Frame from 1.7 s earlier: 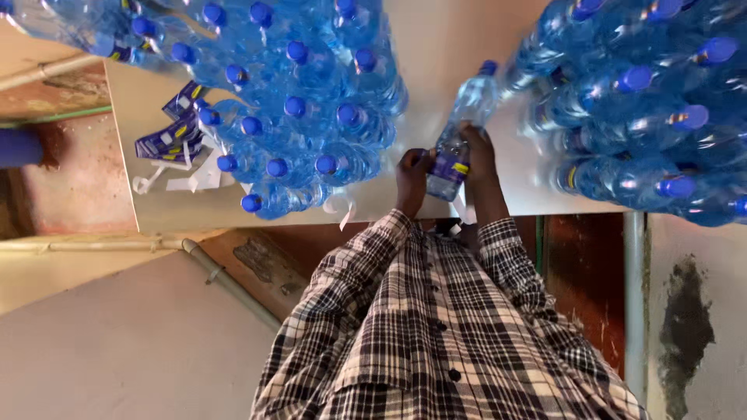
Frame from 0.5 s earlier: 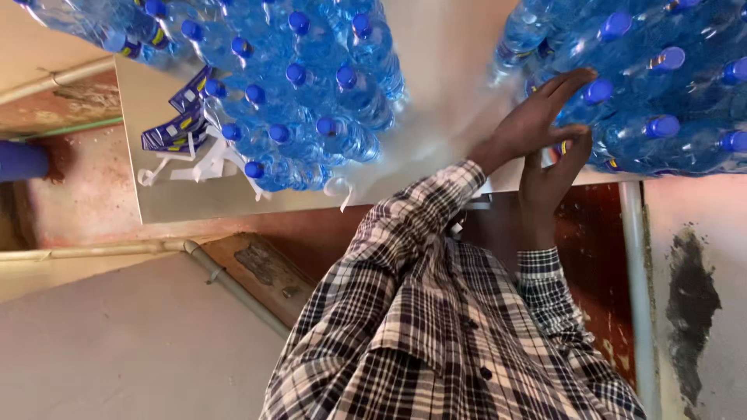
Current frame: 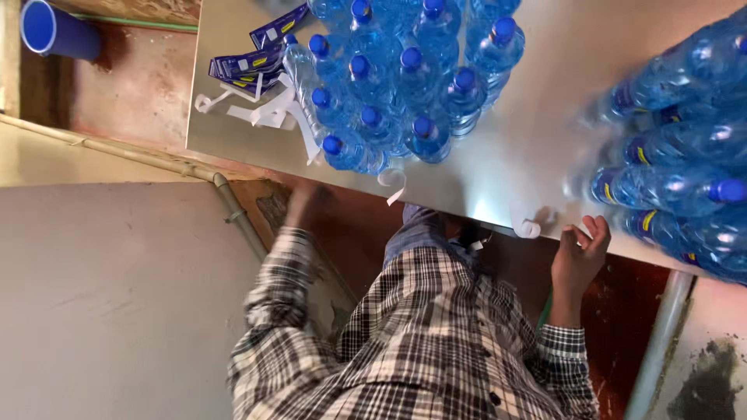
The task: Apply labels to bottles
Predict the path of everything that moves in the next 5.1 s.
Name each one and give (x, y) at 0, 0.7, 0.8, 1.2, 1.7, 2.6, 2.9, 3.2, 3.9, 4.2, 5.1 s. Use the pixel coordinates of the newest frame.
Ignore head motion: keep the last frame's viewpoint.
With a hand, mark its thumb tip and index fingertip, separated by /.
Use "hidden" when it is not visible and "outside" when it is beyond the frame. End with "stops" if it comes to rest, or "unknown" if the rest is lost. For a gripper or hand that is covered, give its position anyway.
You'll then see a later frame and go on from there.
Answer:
purple label with white back: hidden (250, 58) (253, 52) (236, 56) (478, 221) (529, 199) (671, 199) (589, 211) (551, 218) (470, 162) (566, 217)
white backing paper strip: hidden hidden hidden hidden hidden hidden (514, 190) (540, 282) hidden hidden hidden
white backing paper strip: hidden hidden hidden hidden hidden hidden hidden hidden (537, 239) (556, 208) hidden
curled white paper scrap: (529, 229) (515, 206) (515, 200) hidden hidden hidden hidden hidden hidden hidden hidden
left hand: (315, 190)/(323, 193) (279, 47)/(274, 50) (280, 46)/(260, 48) (231, 70)/(230, 70) (472, 210)/(475, 192) (511, 184)/(504, 179) (468, 175)/(462, 177) (494, 212)/(487, 185) (544, 204)/(554, 202) (423, 140)/(433, 136) (433, 180)/(412, 152)
right hand: (571, 229)/(598, 217) (514, 205)/(533, 195) (508, 202)/(523, 189) (506, 190)/(523, 168) (512, 229)/(511, 221) (546, 208)/(545, 214) (717, 230)/(718, 225) (630, 225)/(626, 228) (579, 213)/(587, 198) (607, 223)/(611, 215) (588, 217)/(599, 215)

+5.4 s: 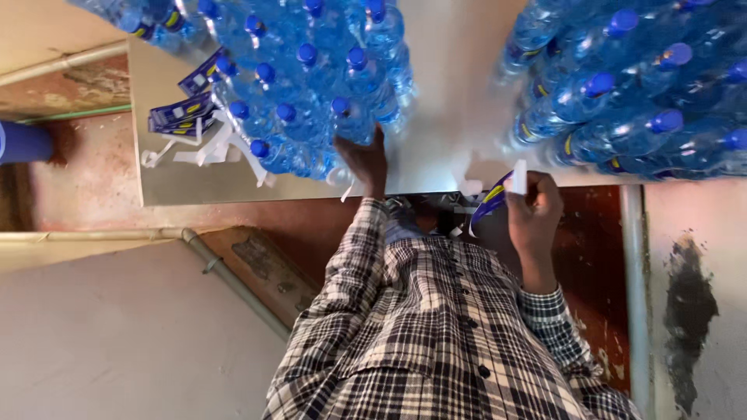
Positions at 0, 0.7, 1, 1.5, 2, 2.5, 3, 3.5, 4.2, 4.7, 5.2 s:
clear blue bottle with blue cap: (356, 123) (455, 100) (460, 111) (460, 111) (460, 111) (460, 111) (452, 111) (444, 112) (461, 119) (449, 147) (516, 76)
purple label with white back: (493, 195) (469, 122) (441, 152) (449, 156) (450, 156) (450, 156) (438, 151) (428, 147) (442, 175) (440, 193) (462, 153)
left hand: (384, 121)/(332, 127) (471, 131)/(445, 97) (429, 126)/(427, 139) (426, 130)/(424, 142) (427, 128)/(425, 140) (428, 125)/(426, 137) (424, 125)/(426, 140) (422, 124)/(425, 143) (435, 127)/(440, 127) (412, 101)/(457, 91) (546, 93)/(545, 31)
right hand: (515, 186)/(519, 191) (487, 123)/(509, 122) (458, 151)/(470, 145) (476, 151)/(479, 151) (477, 151)/(481, 149) (477, 148)/(478, 150) (467, 142)/(468, 137) (453, 122)/(436, 128) (463, 128)/(445, 105) (440, 176)/(453, 121) (478, 130)/(521, 107)

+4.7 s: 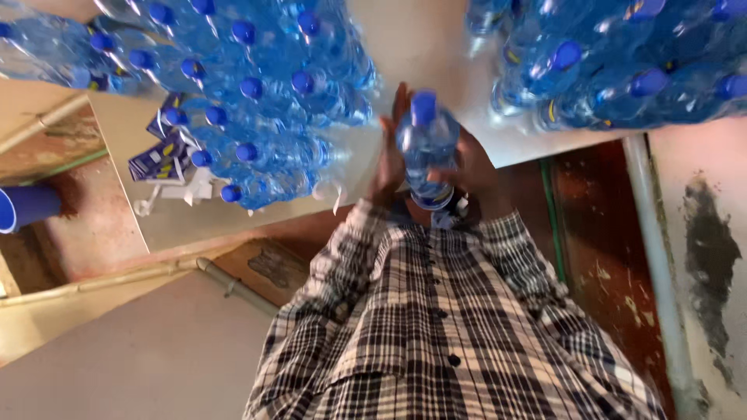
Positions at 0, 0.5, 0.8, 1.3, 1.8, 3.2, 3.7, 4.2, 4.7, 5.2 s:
clear blue bottle with blue cap: (428, 149) (484, 61) (507, 33) (481, 48) stops
purple label with white back: (431, 194) (445, 149) (454, 121) (470, 73) stops
purple label with white back: hidden hidden hidden (150, 166) (147, 157) (314, 214) (371, 206) (375, 191) (399, 192) (391, 182)
left hand: (376, 118)/(424, 89) (520, 74)/(505, 9) (570, 46)/outside (262, 228)/(273, 228) (179, 159)/(163, 140) (318, 194)/(307, 174) (372, 186)/(383, 185) (369, 174)/(372, 172) (399, 168)/(404, 167) (389, 170)/(388, 165)
right hand: (425, 181)/(428, 120) (457, 123)/(498, 88) (453, 161)/(475, 134) (449, 172)/(461, 146) (428, 181)/(439, 155) (358, 191)/(355, 186) (395, 182)/(399, 184) (408, 172)/(409, 170) (421, 164)/(425, 166) (413, 164)/(419, 156)

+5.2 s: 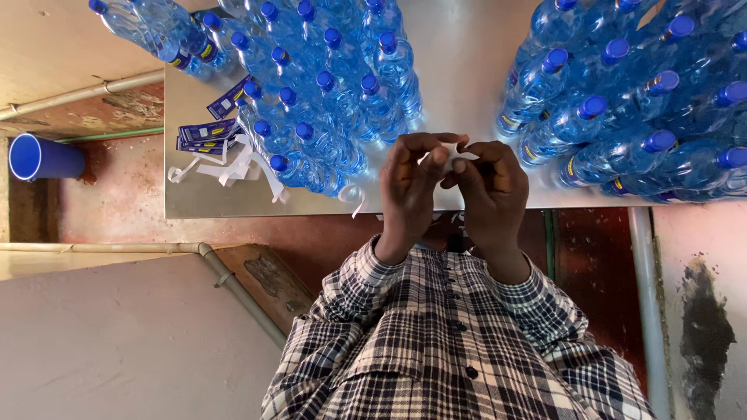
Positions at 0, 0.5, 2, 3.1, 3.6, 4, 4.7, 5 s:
purple label with white back: (453, 157) (561, 123) (458, 223) (344, 126) (435, 161) (434, 166) (431, 165) (377, 133)
white backing paper strip: hidden hidden (466, 185) (519, 251) hidden hidden hidden hidden
left hand: (447, 155)/(446, 153) (420, 211)/(416, 202) (455, 188)/(463, 182) (315, 141)/(319, 132) (401, 172)/(408, 158) (435, 178)/(418, 160) (417, 177)/(408, 160) (334, 143)/(322, 131)
right hand: (461, 165)/(467, 160) (597, 144)/(602, 145) (465, 192)/(473, 175) (537, 231)/(538, 228) (447, 181)/(457, 172) (446, 182)/(446, 176) (490, 173)/(479, 175) (551, 202)/(547, 206)

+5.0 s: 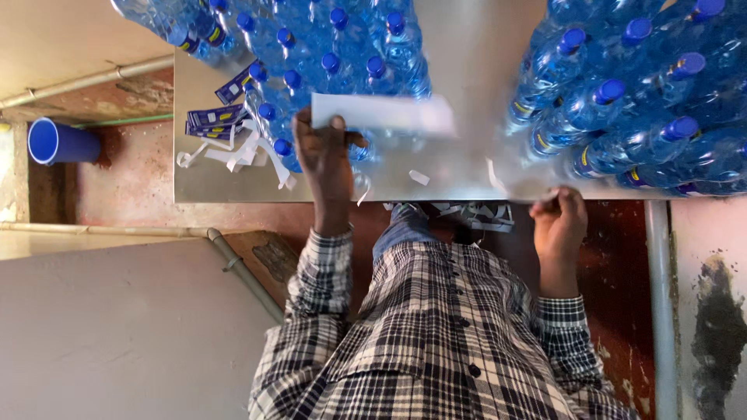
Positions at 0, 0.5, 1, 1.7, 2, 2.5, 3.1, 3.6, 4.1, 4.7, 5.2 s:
clear blue bottle with blue cap: (385, 86) (385, 86) (384, 94) (461, 122) (472, 125) (472, 125) (472, 125) (472, 125) (466, 129) (464, 127) (473, 134)
purple label with white back: (379, 113) (458, 148) (488, 159) (479, 133) (460, 145) (461, 173) (467, 169) (464, 166) (450, 163) (446, 159) (451, 176)
left hand: (337, 124)/(325, 112) (435, 220)/(445, 213) (423, 100)/(358, 79) (480, 133)/(455, 103) (450, 140)/(443, 137) (437, 150)/(434, 165) (443, 147)/(443, 161) (447, 143)/(445, 156) (441, 140)/(444, 154) (439, 131)/(436, 146) (442, 135)/(438, 139)
right hand: (560, 190)/(556, 193) (469, 187)/(483, 154) (512, 154)/(525, 156) (502, 128)/(520, 132) (475, 139)/(492, 140) (492, 169)/(497, 175) (503, 163)/(503, 171) (494, 161)/(493, 166) (472, 161)/(474, 151) (455, 92)/(479, 120) (472, 125)/(466, 118)

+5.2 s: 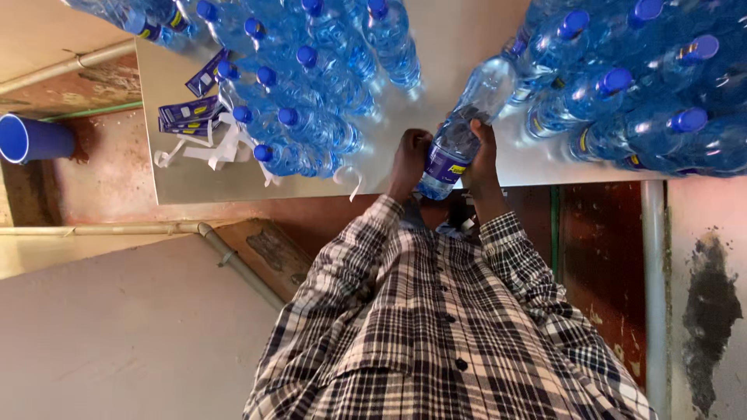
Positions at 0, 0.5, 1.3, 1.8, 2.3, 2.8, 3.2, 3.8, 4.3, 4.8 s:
clear blue bottle with blue cap: (469, 123) (477, 134) (572, 146) stops
purple label with white back: (447, 166) (450, 195) (506, 169) (539, 154) (539, 154) (539, 154) (539, 154) hidden hidden hidden
purple label with white back: hidden hidden hidden (172, 99) (169, 104) (113, 106) (332, 197) (419, 202) (412, 168) (415, 163)
left hand: (437, 123)/(432, 126) (475, 214)/(435, 162) (569, 153)/(578, 101) (210, 142)/(216, 149) (204, 88)/(211, 91) (117, 120)/(118, 113) (329, 161)/(333, 138) (416, 169)/(423, 164) (414, 157)/(401, 147) (402, 147)/(397, 144)
right hand: (469, 114)/(461, 103) (456, 155)/(467, 114) (557, 159)/(606, 145) (489, 197)/(502, 186) (481, 204)/(496, 193) (448, 175)/(461, 151) (378, 169)/(381, 159) (449, 167)/(450, 171) (443, 157)/(443, 162) (453, 163)/(457, 166)

